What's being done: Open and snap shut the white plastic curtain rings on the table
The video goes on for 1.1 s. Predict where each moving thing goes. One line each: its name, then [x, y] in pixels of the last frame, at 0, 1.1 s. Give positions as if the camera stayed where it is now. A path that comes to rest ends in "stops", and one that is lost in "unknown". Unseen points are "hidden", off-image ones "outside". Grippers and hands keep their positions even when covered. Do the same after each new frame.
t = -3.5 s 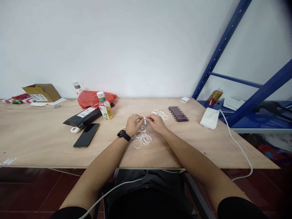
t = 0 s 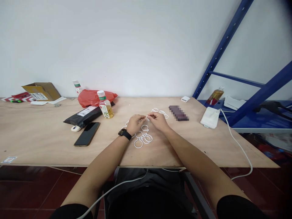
white plastic curtain ring: [145, 128] [147, 118]

